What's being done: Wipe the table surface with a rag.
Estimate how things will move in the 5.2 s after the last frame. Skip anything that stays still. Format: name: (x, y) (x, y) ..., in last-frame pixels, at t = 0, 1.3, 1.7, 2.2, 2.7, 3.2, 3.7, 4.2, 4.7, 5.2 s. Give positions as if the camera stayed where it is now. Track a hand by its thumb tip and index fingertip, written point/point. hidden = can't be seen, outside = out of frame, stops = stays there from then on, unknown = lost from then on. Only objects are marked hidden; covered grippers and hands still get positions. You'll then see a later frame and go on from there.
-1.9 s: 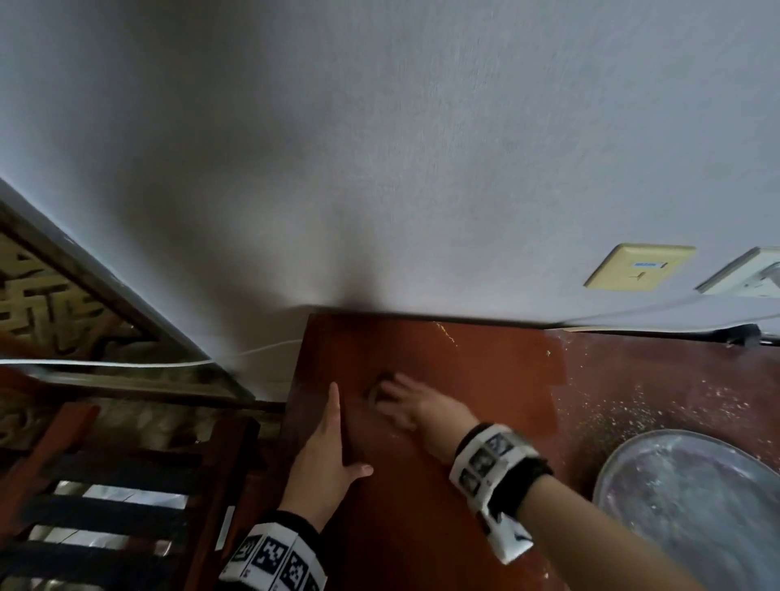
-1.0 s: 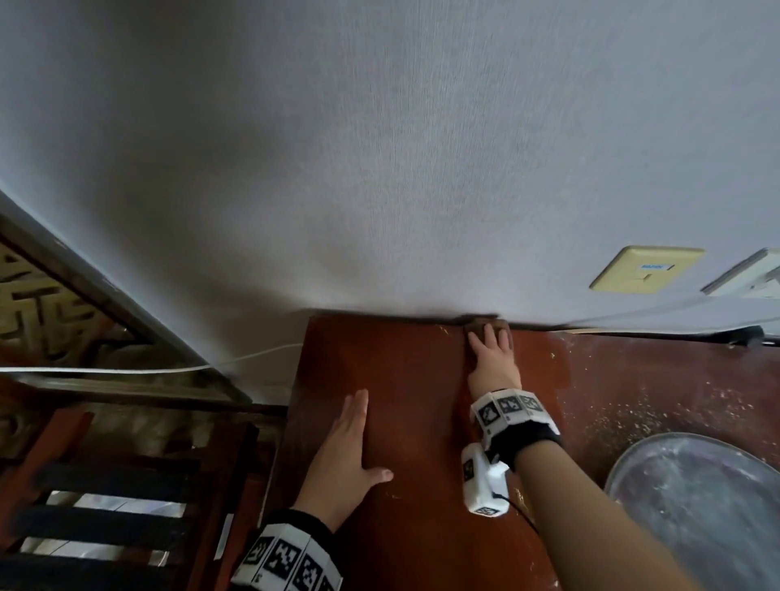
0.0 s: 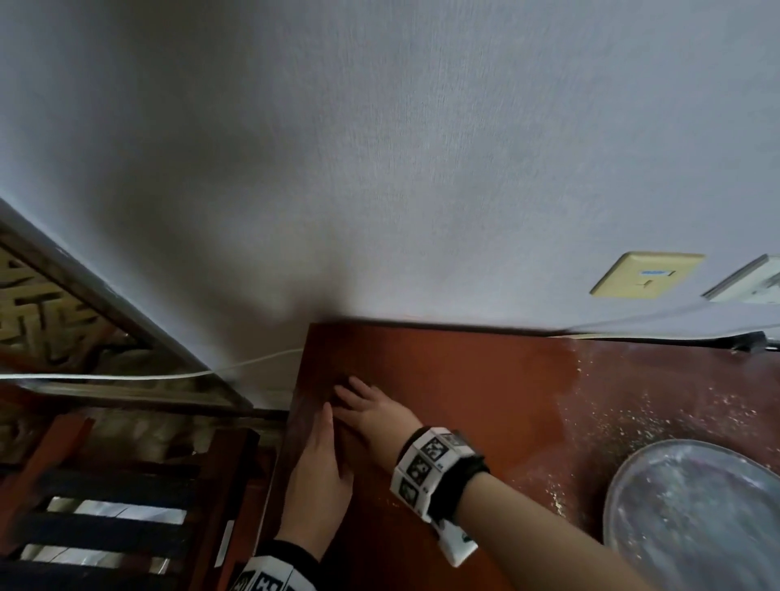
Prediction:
small dark brown rag: (342, 397) (364, 451) (375, 490) outside (471, 546) outside outside outside outside outside
left hand: (344, 456)/(324, 394) (281, 554)/(245, 470) outside/(236, 516) outside/(295, 552) outside/(395, 567) outside outside outside outside outside
right hand: (352, 419)/(331, 397) (393, 491)/(348, 453) (400, 539)/(356, 488) outside (507, 589)/(455, 539) outside outside outside outside outside

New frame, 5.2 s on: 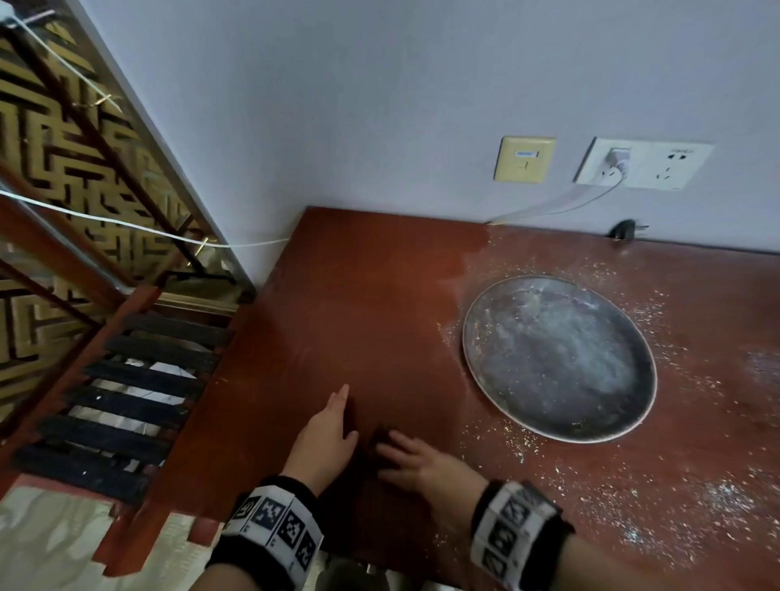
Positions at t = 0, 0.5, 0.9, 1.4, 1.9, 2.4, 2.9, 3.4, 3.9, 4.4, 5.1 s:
small dark brown rag: (383, 451) hidden hidden hidden hidden (409, 448) (415, 482) (414, 503) (419, 535) (296, 516) (238, 385)
round dark metal tray: (559, 357) (551, 359) (545, 363) (422, 267) (379, 258) (378, 251) stops
left hand: (357, 424)/(345, 372) (495, 385)/(477, 322) (483, 388)/(474, 317) (369, 300)/(358, 246) (331, 291)/(319, 242) (376, 358)/(386, 343) (424, 524)/(431, 486) (416, 511)/(425, 507) (432, 551)/(432, 555) (296, 533)/(302, 530) (234, 395)/(240, 387)
right hand: (413, 485)/(377, 467) (585, 418)/(635, 355) (592, 428)/(631, 359) (458, 298)/(483, 240) (413, 288)/(432, 237) (461, 360)/(482, 283) (580, 556)/(598, 457) (567, 520)/(569, 428) (556, 519)/(559, 436) (445, 517)/(456, 444) (440, 519)/(462, 442)

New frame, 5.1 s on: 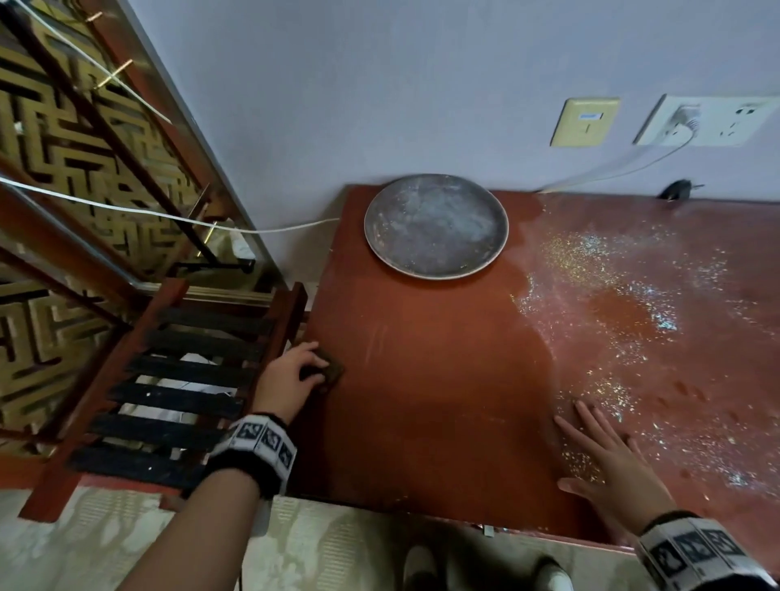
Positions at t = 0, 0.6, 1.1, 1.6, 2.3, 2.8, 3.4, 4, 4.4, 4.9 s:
small dark brown rag: (322, 369) (525, 478) (584, 458) (587, 460) (533, 420) (536, 378) (540, 279) (513, 303) (517, 283) (541, 235)
left hand: (319, 380)/(324, 371) (527, 497)/(538, 495) (593, 477)/(594, 444) (531, 477)/(513, 397) (512, 431)/(480, 351) (510, 403)/(472, 331) (518, 354)/(485, 292) (519, 342)/(487, 287) (525, 331)/(496, 277) (541, 300)/(515, 254)
right hand: (550, 480)/(565, 406) (626, 456)/(643, 390) (662, 488)/(640, 444) (632, 491)/(592, 480) (564, 439)/(522, 443) (568, 379)/(517, 365) (561, 285)/(527, 266) (546, 312)/(519, 327) (540, 281)/(503, 280) (553, 245)/(530, 224)

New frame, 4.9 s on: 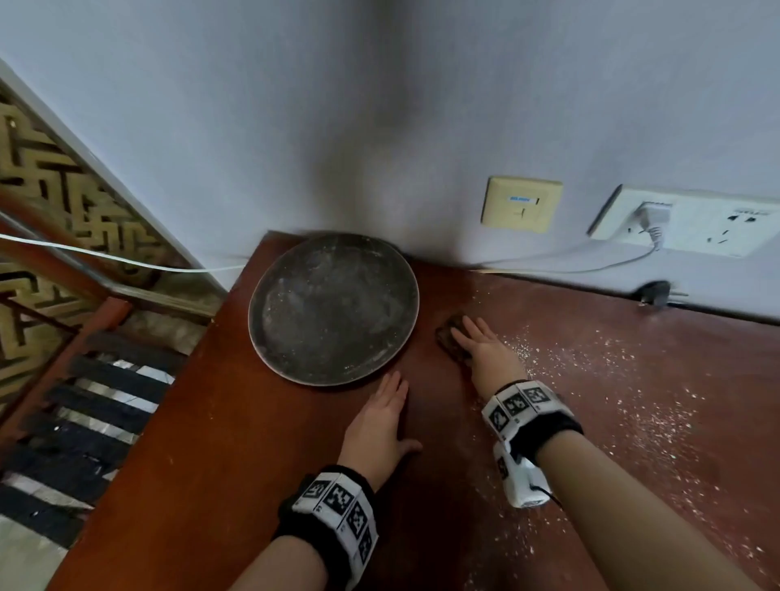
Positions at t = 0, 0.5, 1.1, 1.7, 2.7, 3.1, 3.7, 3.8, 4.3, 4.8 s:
small dark brown rag: (453, 338) (468, 315) (481, 297) (449, 314) (506, 289) (463, 283) (511, 309) (496, 309) (514, 292) (514, 305)
left hand: (424, 433)/(408, 363) (449, 403)/(437, 344) (454, 405)/(440, 345) (454, 402)/(440, 344) (455, 404)/(440, 344) (454, 403)/(441, 343) (456, 401)/(441, 342) (457, 400)/(441, 342) (456, 400)/(440, 341) (456, 393)/(440, 342)
right hand: (466, 352)/(447, 319) (477, 327)/(456, 298) (493, 305)/(472, 280) (462, 316)/(442, 293) (519, 304)/(497, 279) (475, 299)/(455, 276) (529, 322)/(501, 295) (520, 321)/(486, 295) (535, 300)/(505, 277) (536, 316)/(504, 286)

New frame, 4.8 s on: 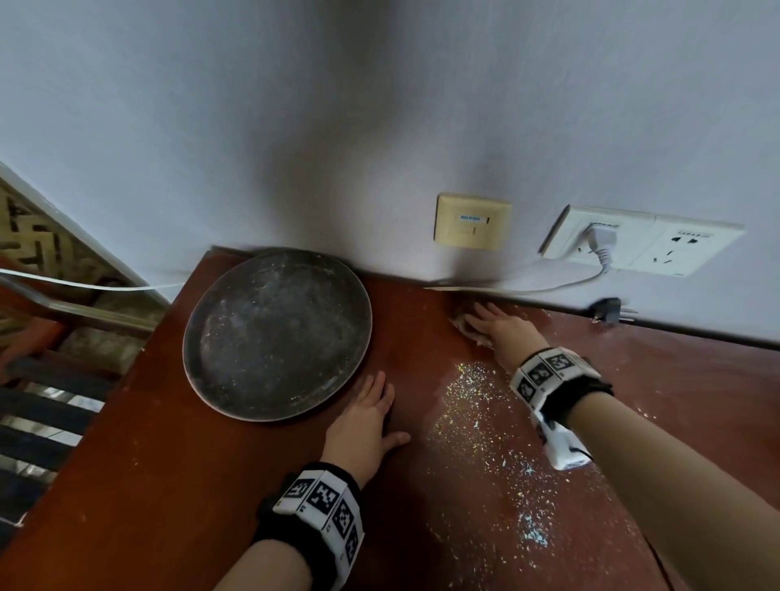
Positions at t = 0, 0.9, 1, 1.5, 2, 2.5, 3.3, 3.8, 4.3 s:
small dark brown rag: (470, 324) (498, 309) (479, 319) (453, 355) (418, 405) (419, 428) (402, 503) (432, 484) (447, 514)
left hand: (410, 423)/(394, 367) (401, 414)/(394, 367) (401, 415)/(395, 368) (403, 417)/(394, 368) (404, 471)/(391, 384) (376, 530)/(381, 419) (369, 546)/(374, 430) (367, 546)/(374, 433) (367, 543)/(373, 442)
right hand: (493, 336)/(460, 305) (518, 322)/(492, 295) (497, 339)/(464, 313) (491, 368)/(444, 342) (453, 420)/(413, 380) (461, 441)/(412, 407) (435, 510)/(388, 491) (483, 504)/(424, 467) (492, 533)/(436, 494)

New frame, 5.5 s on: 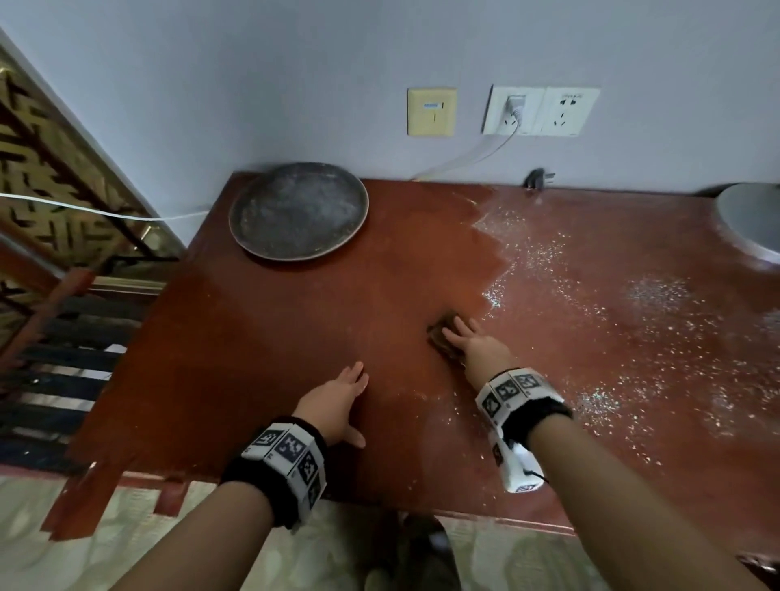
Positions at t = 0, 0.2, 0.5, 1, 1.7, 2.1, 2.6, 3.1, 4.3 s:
small dark brown rag: (446, 336) (378, 420) (414, 375) (375, 428) (361, 434) (263, 492) (322, 456) (352, 473) (407, 401)
left hand: (361, 439)/(367, 362) (348, 461)/(362, 376) (346, 473)/(353, 394) (324, 496)/(330, 406) (282, 482)/(295, 409) (229, 482)/(232, 407) (267, 454)/(278, 384) (310, 441)/(327, 375) (370, 429)/(387, 371)
right hand: (474, 350)/(439, 320) (398, 430)/(368, 406) (438, 387)/(405, 360) (405, 445)/(368, 420) (396, 438)/(356, 409) (284, 496)/(265, 482) (362, 450)/(328, 457) (375, 514)/(363, 512) (421, 431)/(406, 399)

